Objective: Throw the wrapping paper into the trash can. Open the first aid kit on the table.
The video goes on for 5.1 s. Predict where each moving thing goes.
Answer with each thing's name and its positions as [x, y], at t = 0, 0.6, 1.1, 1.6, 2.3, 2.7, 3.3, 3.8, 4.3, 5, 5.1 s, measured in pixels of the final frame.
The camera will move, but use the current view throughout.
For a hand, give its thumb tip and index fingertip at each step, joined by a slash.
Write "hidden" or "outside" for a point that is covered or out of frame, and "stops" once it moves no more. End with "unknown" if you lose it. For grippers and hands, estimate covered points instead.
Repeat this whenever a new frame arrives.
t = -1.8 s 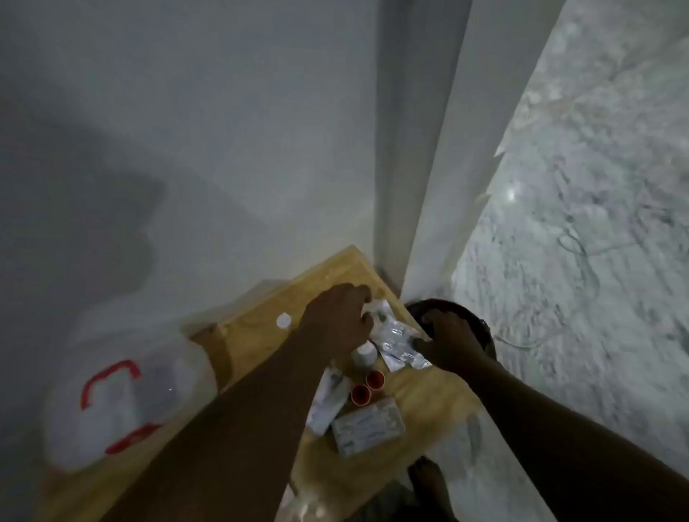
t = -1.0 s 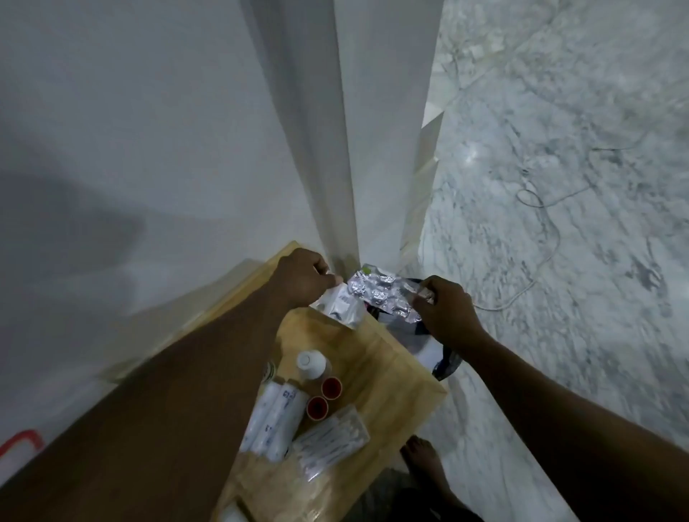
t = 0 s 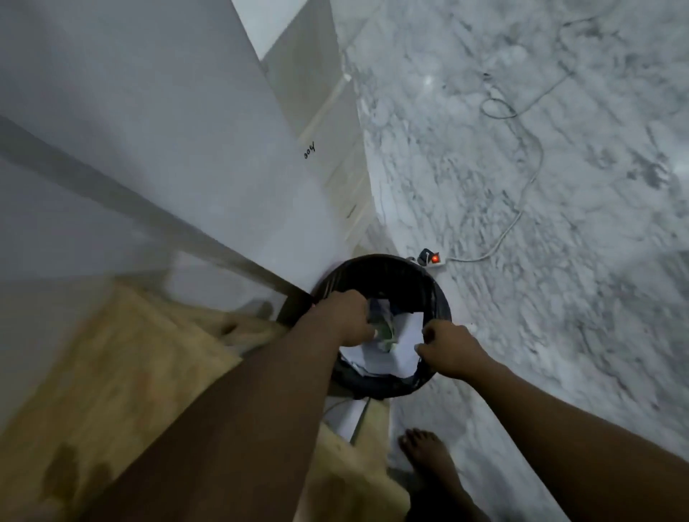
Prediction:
right hand: [418, 346]/[433, 346] outside outside outside outside outside outside outside outside outside outside

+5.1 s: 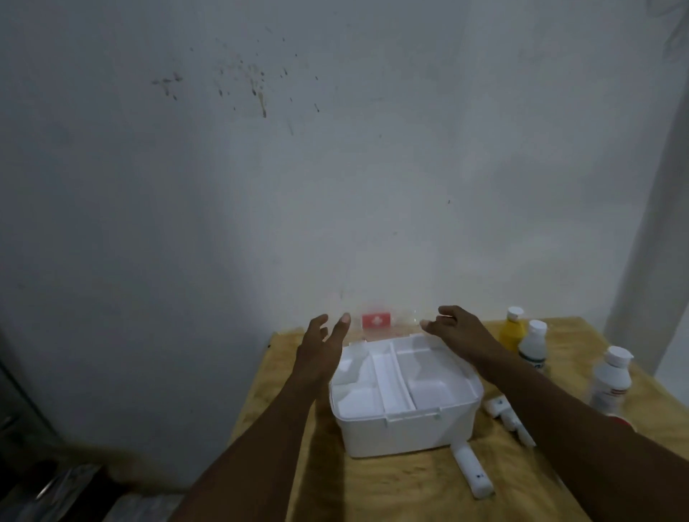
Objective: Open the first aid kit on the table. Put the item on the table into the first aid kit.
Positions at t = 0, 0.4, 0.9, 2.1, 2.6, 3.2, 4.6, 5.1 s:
clear plastic packet of swabs: [640, 503] [640, 503] [640, 503] [592, 484] [433, 374] [431, 393] hidden hidden
left hand: [346, 313]/[330, 314] [339, 327]/[323, 328] [347, 386]/[334, 370] [336, 380]/[342, 385] [340, 379]/[347, 391] [338, 379]/[353, 396] stops
right hand: [421, 321]/[436, 310] [433, 328]/[442, 322] [463, 368]/[466, 352] [551, 458]/[563, 422] [418, 362]/[446, 340] [428, 370]/[441, 371] [485, 386]/[487, 392] [462, 432]/[485, 438]

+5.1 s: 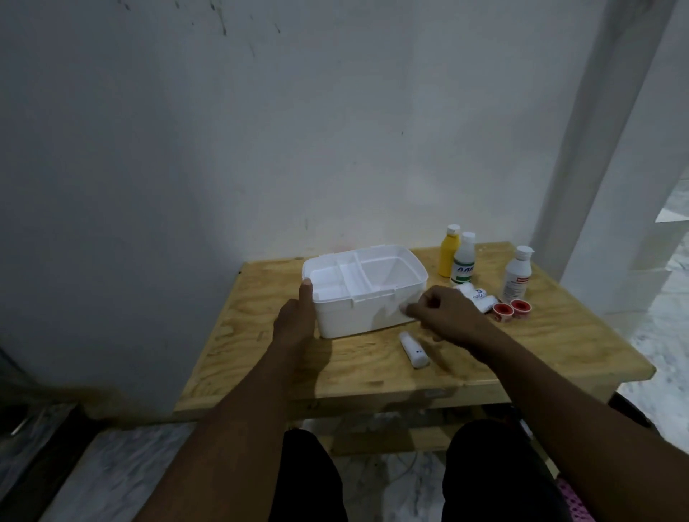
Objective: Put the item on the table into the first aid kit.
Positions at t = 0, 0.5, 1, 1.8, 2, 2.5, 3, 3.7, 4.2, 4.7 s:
white first aid kit with clear lid: [364, 292] [362, 293] [364, 290] [364, 290] [359, 293] [373, 290] [375, 291] [368, 295] [371, 290] [374, 280]
short white gauze roll: [413, 349] [381, 261] [327, 279] [324, 292] [336, 289] stops
long white gauze roll: [484, 305] [484, 305] [484, 305] [484, 305] [484, 305] [484, 305] [447, 315] [367, 269] [362, 283] [362, 279]
left hand: [305, 273]/[317, 300] [303, 284]/[315, 299] [303, 285]/[319, 297] [304, 283]/[319, 295] [304, 281]/[320, 294] [319, 278]/[324, 290] [321, 278]/[322, 290] [319, 279]/[324, 290] [316, 277]/[324, 287] [459, 265]/[455, 250]
right hand: [402, 306]/[420, 313] [377, 257]/[382, 254] [322, 281]/[330, 265] [327, 274]/[345, 271] [366, 253]/[371, 254] [460, 306]/[459, 295] [436, 317]/[438, 302] [355, 251]/[368, 240] [359, 265]/[368, 266] [519, 269]/[516, 266]

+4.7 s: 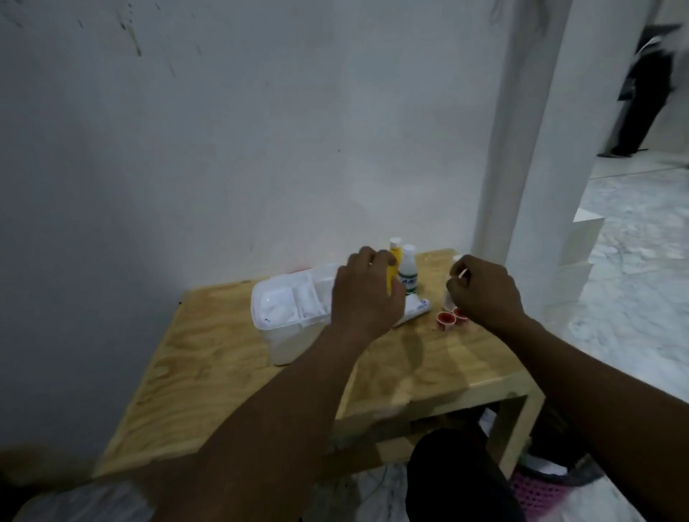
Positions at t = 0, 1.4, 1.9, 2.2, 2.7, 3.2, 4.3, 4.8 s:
red and white tape roll: [446, 321] [268, 292] stops
red and white tape roll: [461, 315] [283, 280] [280, 288] stops
yellow bottle with white cap: [394, 259] [394, 259] [394, 259] [394, 259] [394, 259] [387, 270] [318, 289] [327, 281]
left hand: [396, 282]/[392, 266] [275, 286]/[273, 283] [273, 292]/[265, 298] [274, 294]/[269, 294] [271, 290]/[266, 277] [269, 288]/[263, 277] [270, 285]/[260, 271] [297, 272]/[291, 258]
right hand: [453, 280]/[452, 276] [279, 279]/[282, 277] [278, 283]/[276, 283] [277, 287]/[276, 284] [379, 249]/[379, 237] [393, 247]/[388, 241] [315, 270]/[310, 259] [400, 249]/[392, 243]

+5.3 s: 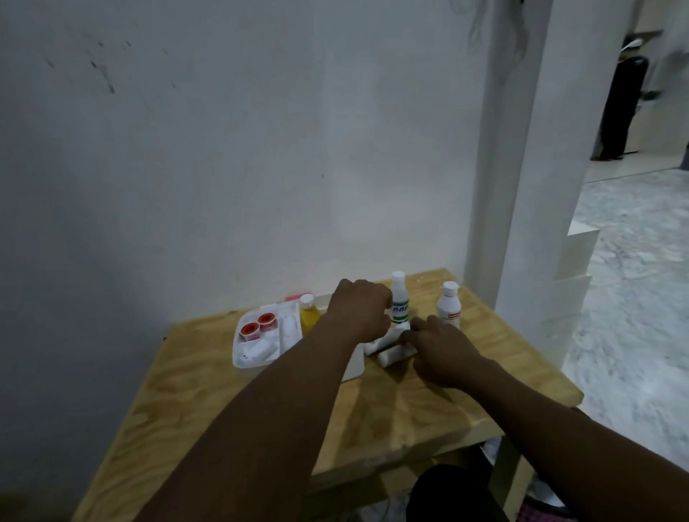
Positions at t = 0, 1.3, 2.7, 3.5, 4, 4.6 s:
long white gauze roll: [396, 354] [411, 294] [331, 334] [327, 337] stops
long white gauze roll: [383, 340] [357, 271] [308, 332] [307, 339] stops
left hand: [386, 313]/[387, 302] [362, 274]/[354, 246] [317, 343]/[311, 328] [319, 338]/[311, 332] stops
right hand: [413, 352]/[400, 334] [402, 296]/[406, 257] [329, 336]/[325, 325] [327, 334]/[326, 327] [327, 331]/[321, 322] [328, 312]/[325, 314]

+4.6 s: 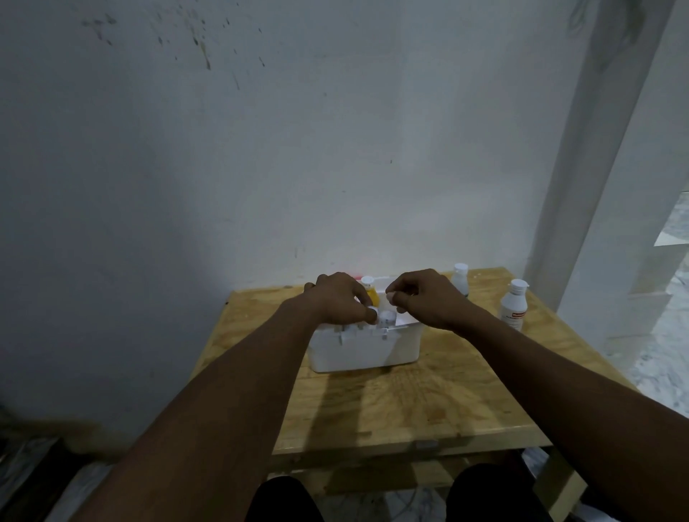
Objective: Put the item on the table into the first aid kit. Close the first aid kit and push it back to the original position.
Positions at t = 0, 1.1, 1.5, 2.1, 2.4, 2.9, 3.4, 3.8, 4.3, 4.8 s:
white first aid kit with clear lid: [365, 334] [365, 334] [365, 334] [365, 334] [365, 334] [365, 334] [365, 334] [365, 334] [365, 334] [359, 317]
white bottle with green label: [460, 281] [462, 293] [459, 285] [365, 241] [368, 258] [372, 295] [374, 311] stops
white bottle with red label: [514, 305] [515, 308] [512, 304] [426, 245] [410, 270] [409, 298] [406, 311] stops
left hand: [380, 316]/[374, 309] [467, 293]/[465, 263] [466, 267]/[459, 257] [366, 212]/[355, 207] [369, 225]/[358, 220] [386, 281]/[376, 271] [387, 298]/[381, 295] [383, 294]/[381, 292] [314, 259]/[302, 272] [302, 263]/[300, 285]
right hand: [392, 294]/[387, 296] [514, 296]/[500, 282] [515, 286]/[503, 276] [433, 229]/[425, 214] [418, 253]/[408, 239] [408, 286]/[404, 271] [401, 306]/[396, 294] [399, 298]/[396, 293] [412, 259]/[416, 273] [400, 276]/[406, 283]

